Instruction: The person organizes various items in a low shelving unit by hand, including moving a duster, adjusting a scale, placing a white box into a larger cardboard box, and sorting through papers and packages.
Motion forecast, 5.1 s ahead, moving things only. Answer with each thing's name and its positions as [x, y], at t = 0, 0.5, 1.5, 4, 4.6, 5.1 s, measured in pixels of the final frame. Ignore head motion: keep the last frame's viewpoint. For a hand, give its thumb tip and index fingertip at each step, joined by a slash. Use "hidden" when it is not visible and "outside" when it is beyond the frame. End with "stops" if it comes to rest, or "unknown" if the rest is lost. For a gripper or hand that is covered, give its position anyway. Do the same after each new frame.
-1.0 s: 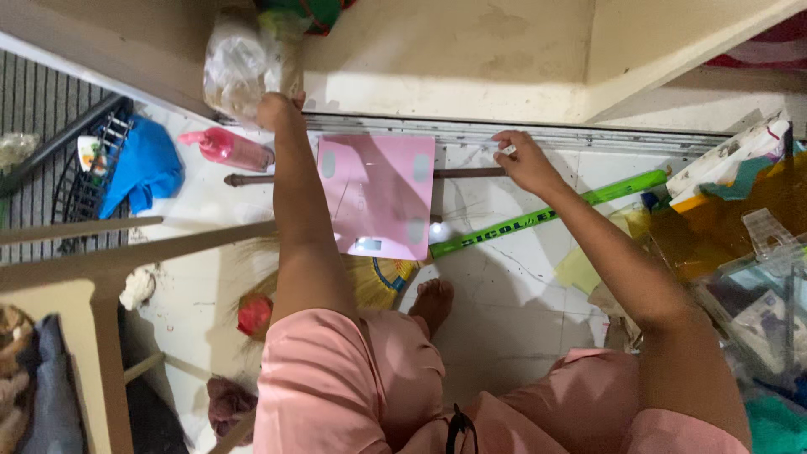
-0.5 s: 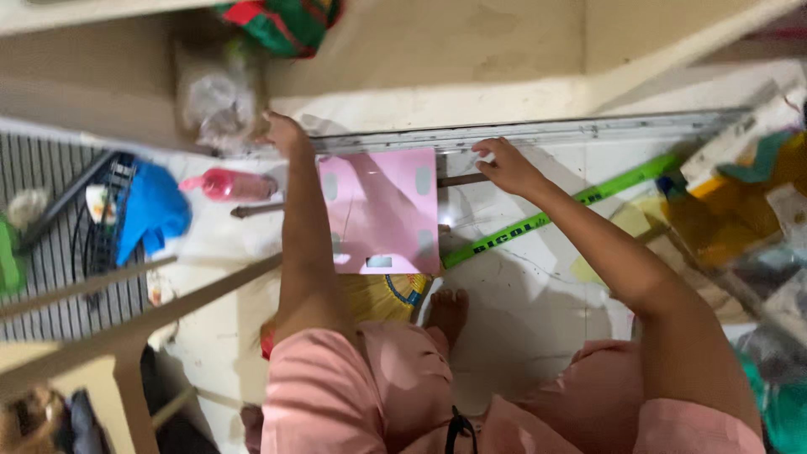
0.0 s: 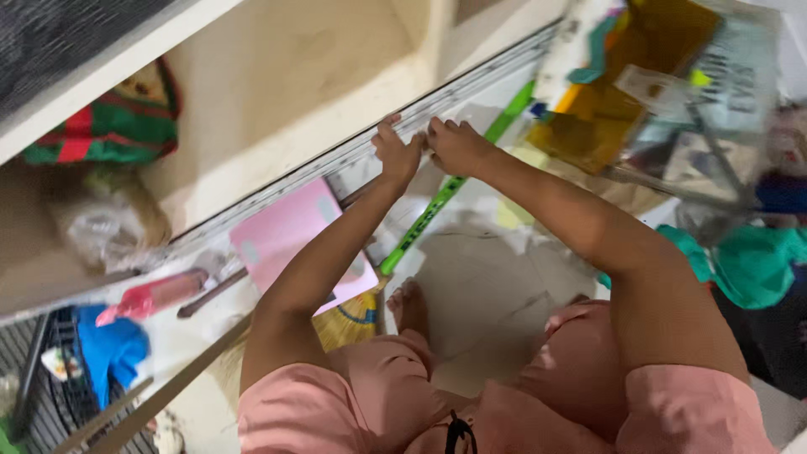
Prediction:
blue illustrated booklet: hidden hidden outside [572, 126] stops
left hand: [418, 132]/[390, 113] [505, 108]/[506, 114] outside unknown
right hand: [438, 159]/[433, 148] [570, 67]/[582, 31] [580, 47]/outside [623, 21]/outside [616, 27]/outside outside

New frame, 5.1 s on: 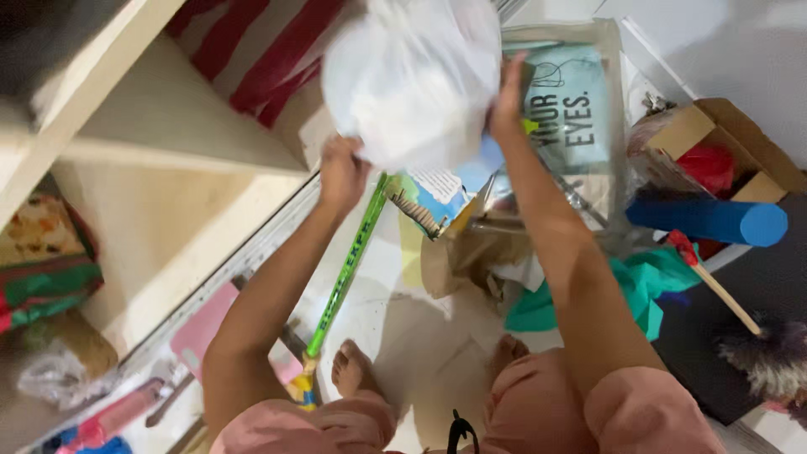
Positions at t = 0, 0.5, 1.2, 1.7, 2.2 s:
knotted white plastic bag: [412, 82] [366, 188] [344, 215] [341, 220] [326, 233]
left hand: [357, 144]/[358, 144] [346, 256]/[337, 260] [339, 241]/[290, 205] [302, 235]/[297, 216] [321, 253]/[274, 209]
right hand: [514, 65]/[476, 58] [414, 181]/[408, 169] [380, 211]/[385, 187] [377, 253]/[376, 210] [387, 229]/[378, 217]

